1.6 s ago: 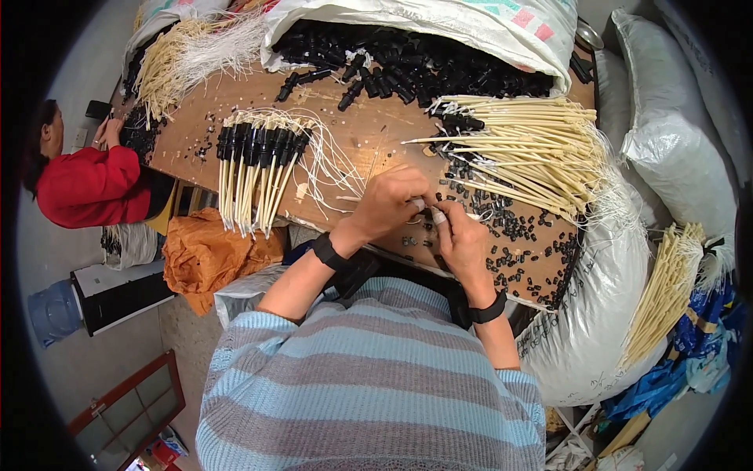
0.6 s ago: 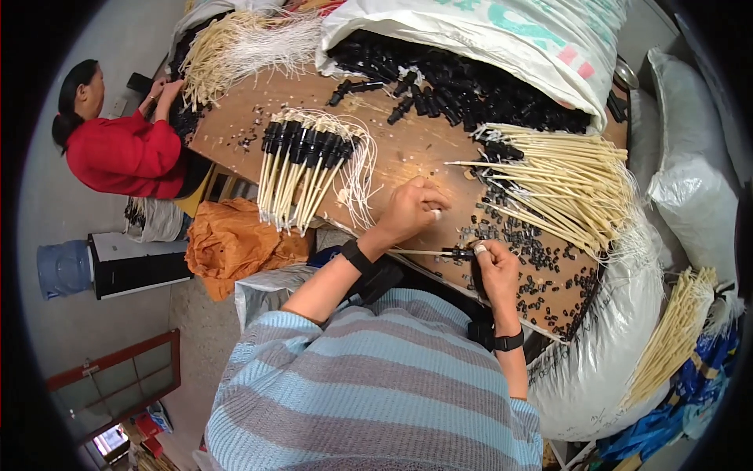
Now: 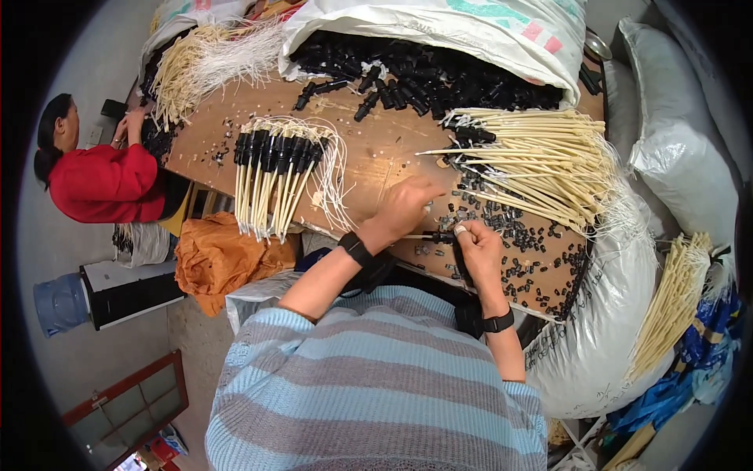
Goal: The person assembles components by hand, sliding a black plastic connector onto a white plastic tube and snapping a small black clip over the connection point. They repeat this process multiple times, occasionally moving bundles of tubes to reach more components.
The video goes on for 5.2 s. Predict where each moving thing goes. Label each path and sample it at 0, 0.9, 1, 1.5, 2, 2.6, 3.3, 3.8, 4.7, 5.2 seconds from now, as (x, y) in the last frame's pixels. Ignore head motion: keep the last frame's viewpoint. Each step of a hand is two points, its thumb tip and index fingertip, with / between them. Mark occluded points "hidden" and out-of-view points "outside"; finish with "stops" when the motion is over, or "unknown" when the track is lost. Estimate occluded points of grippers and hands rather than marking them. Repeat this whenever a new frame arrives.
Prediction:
cream plastic tube with string: (427, 237) (431, 212) (429, 216) (414, 222) (372, 200) hidden hidden hidden hidden hidden
black plastic connector: (444, 237) (449, 218) (445, 220) (441, 223) (399, 192) hidden hidden hidden hidden hidden
cream plastic tube with string: (476, 151) (476, 151) (476, 151) (476, 151) (476, 151) (476, 151) (464, 163) (420, 211) (413, 206) (413, 220)
black plastic connector: hidden hidden hidden hidden hidden hidden (395, 148) (453, 221) (427, 205) (428, 221)
left hand: (423, 202)/(438, 190) (439, 218)/(447, 210) (436, 212)/(445, 201) (437, 229)/(448, 217) (392, 191)/(394, 183) (381, 127)/(390, 116) (385, 156)/(399, 139) (436, 224)/(463, 217) (413, 211)/(434, 196) (420, 230)/(448, 214)
right hand: (459, 229)/(456, 230) (456, 225)/(459, 217) (457, 227)/(458, 220) (465, 242)/(455, 221) (442, 210)/(447, 202) (502, 168)/(506, 166) (498, 190)/(496, 181) (462, 222)/(467, 217) (457, 221)/(456, 210) (444, 226)/(443, 216)

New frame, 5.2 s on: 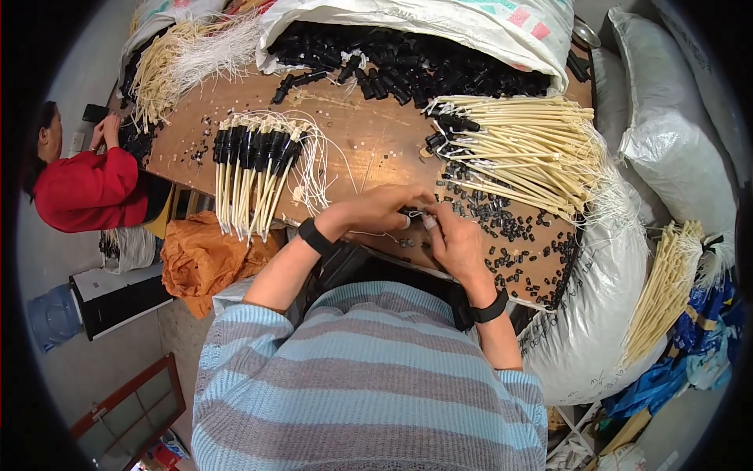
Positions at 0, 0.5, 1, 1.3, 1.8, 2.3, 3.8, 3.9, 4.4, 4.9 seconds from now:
cream plastic tube with string: (398, 212) (396, 214) (403, 215) (421, 238) (411, 222) (409, 205) (370, 205) (343, 179) hidden hidden
black plastic connector: (413, 213) (419, 217) (424, 219) (442, 241) (431, 225) (440, 214) (422, 201) (371, 167) hidden hidden
left hand: (406, 223)/(433, 205) (412, 211)/(421, 208) (413, 217)/(426, 213) (421, 209)/(446, 207) (383, 181)/(395, 171) (431, 208)/(446, 205) (406, 208)/(413, 193) (362, 174)/(366, 160) (392, 153)/(410, 138) (433, 128)/(452, 117)
right hand: (429, 218)/(429, 208) (429, 226)/(426, 209) (433, 228)/(430, 214) (457, 241)/(454, 231) (444, 220)/(440, 221) (442, 212)/(440, 209) (431, 204)/(440, 190) (446, 191)/(453, 170) (456, 200)/(460, 193) (532, 164)/(529, 160)

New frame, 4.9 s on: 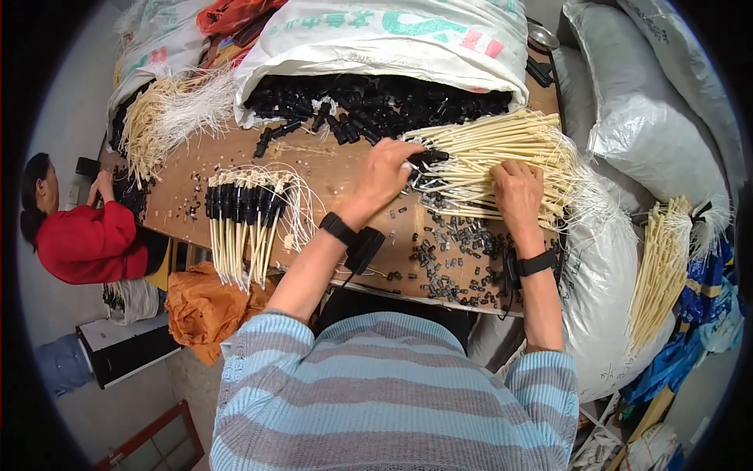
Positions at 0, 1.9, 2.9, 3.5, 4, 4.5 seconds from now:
cream plastic tube with string: hidden (385, 227) (383, 239) (396, 247) (394, 231) (382, 234)
black plastic connector: (416, 158) (395, 220) (401, 239) (416, 248) (415, 235) (416, 242)
left hand: (399, 163)/(416, 149) (397, 234)/(405, 215) (390, 240)/(405, 230) (372, 206)/(386, 192) (408, 240)/(418, 224) (407, 240)/(418, 222)
right hand: (500, 178)/(496, 175) (409, 252)/(410, 236) (412, 245)/(413, 236) (431, 241)/(428, 238) stops

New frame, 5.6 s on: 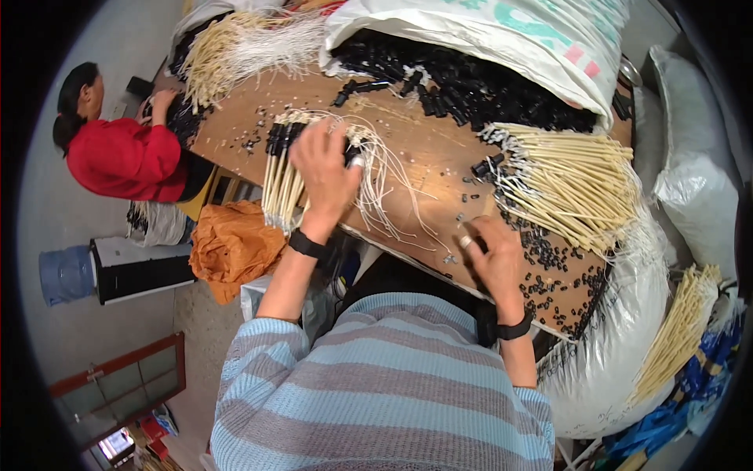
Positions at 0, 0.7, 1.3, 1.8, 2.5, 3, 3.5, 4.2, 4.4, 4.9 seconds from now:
cream plastic tube with string: hidden (523, 196) (461, 221) (454, 209) (444, 221) (447, 225) (454, 233) (460, 226) (459, 222) (462, 228)
black plastic connector: hidden (448, 165) (479, 232) (461, 205) (466, 227) (465, 230) (472, 239) (483, 233) (481, 228) (486, 233)
left hand: (359, 158)/(359, 138) (441, 167)/(456, 150) (468, 235)/(489, 235) (461, 219)/(467, 208) (448, 227)/(474, 217) (457, 221)/(467, 219) (455, 183)/(467, 175) (482, 220)/(492, 207) (471, 223)/(484, 205) (472, 232)/(495, 219)
right hand: (473, 235)/(478, 225) (541, 227)/(544, 220) (497, 240)/(498, 229) (474, 240)/(478, 229) (478, 235)/(477, 223) (474, 236)/(477, 230) (486, 237)/(484, 232) (489, 226)/(484, 225) (489, 228)/(485, 229) (506, 231)/(503, 225)

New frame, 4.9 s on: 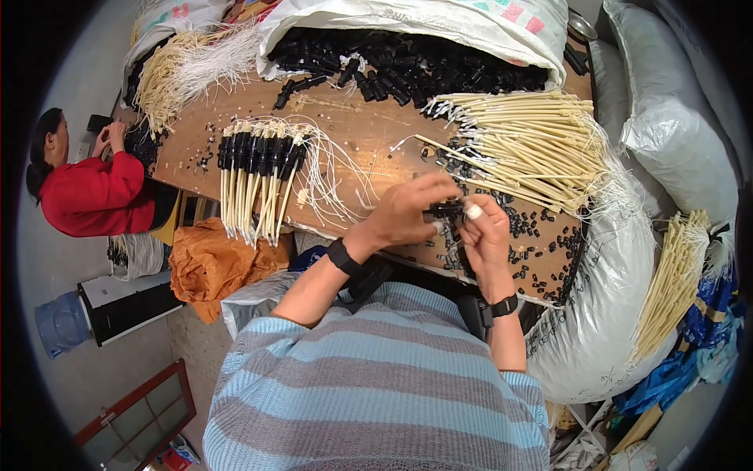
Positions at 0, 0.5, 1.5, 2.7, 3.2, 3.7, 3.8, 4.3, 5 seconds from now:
cream plastic tube with string: (418, 208) (406, 211) hidden (304, 196) stops
black plastic connector: (445, 210) (438, 209) hidden (312, 164) stops
cream plastic tube with string: (468, 159) (468, 159) (465, 157) (412, 199) (410, 189) (411, 200) (414, 204) (413, 221) (428, 219)
black plastic connector: hidden hidden (371, 95) (428, 201) (417, 184) (425, 201) (426, 206) (422, 222) (444, 223)
left hand: (431, 210)/(453, 193) (425, 216)/(449, 196) (361, 103)/(372, 87) (430, 205)/(441, 194) (411, 197)/(421, 179) (407, 204)/(429, 189) (410, 209)/(434, 194) (415, 214)/(422, 211) (441, 215)/(460, 212)
right hand: (466, 204)/(462, 198) (458, 213)/(458, 197) (481, 173)/(484, 166) (469, 205)/(473, 189) (439, 216)/(439, 204) (442, 210)/(441, 200) (436, 214)/(436, 202) (430, 222)/(428, 211) (451, 211)/(445, 202)

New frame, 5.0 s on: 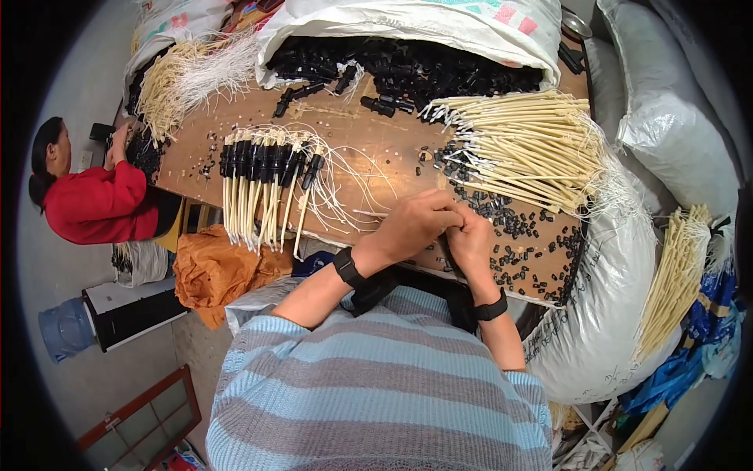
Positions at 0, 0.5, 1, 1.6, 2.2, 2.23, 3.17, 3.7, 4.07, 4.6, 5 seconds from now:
cream plastic tube with string: (426, 223) (428, 211) (422, 219) (422, 214) (395, 214) (392, 213) hidden hidden hidden hidden hidden
black plastic connector: (442, 226) (436, 213) (431, 219) (435, 211) (423, 212) (418, 210) hidden hidden hidden hidden hidden
cream plastic tube with string: hidden hidden hidden hidden hidden hidden hidden (488, 189) (490, 190) (464, 193) (452, 212)
black plastic connector: (378, 106) (378, 106) (378, 106) (378, 106) (378, 106) (378, 106) (390, 138) (397, 173) (358, 169) (420, 177) (431, 198)
left hand: (440, 219)/(458, 215) (429, 210)/(440, 203) (425, 203)/(434, 191) (427, 220)/(444, 205) (409, 225)/(415, 207) (407, 224)/(414, 204) (382, 141)/(393, 126) (391, 182)/(410, 165) (357, 177)/(365, 159) (416, 184)/(438, 171) (413, 188)/(430, 186)
right hand: (450, 215)/(444, 205) (445, 215)/(446, 202) (443, 217)/(442, 209) (458, 229)/(448, 206) (424, 215)/(428, 202) (422, 213)/(425, 198) (529, 202)/(530, 195) (499, 199)/(499, 189) (511, 203)/(512, 196) (487, 216)/(483, 196) (472, 222)/(466, 200)

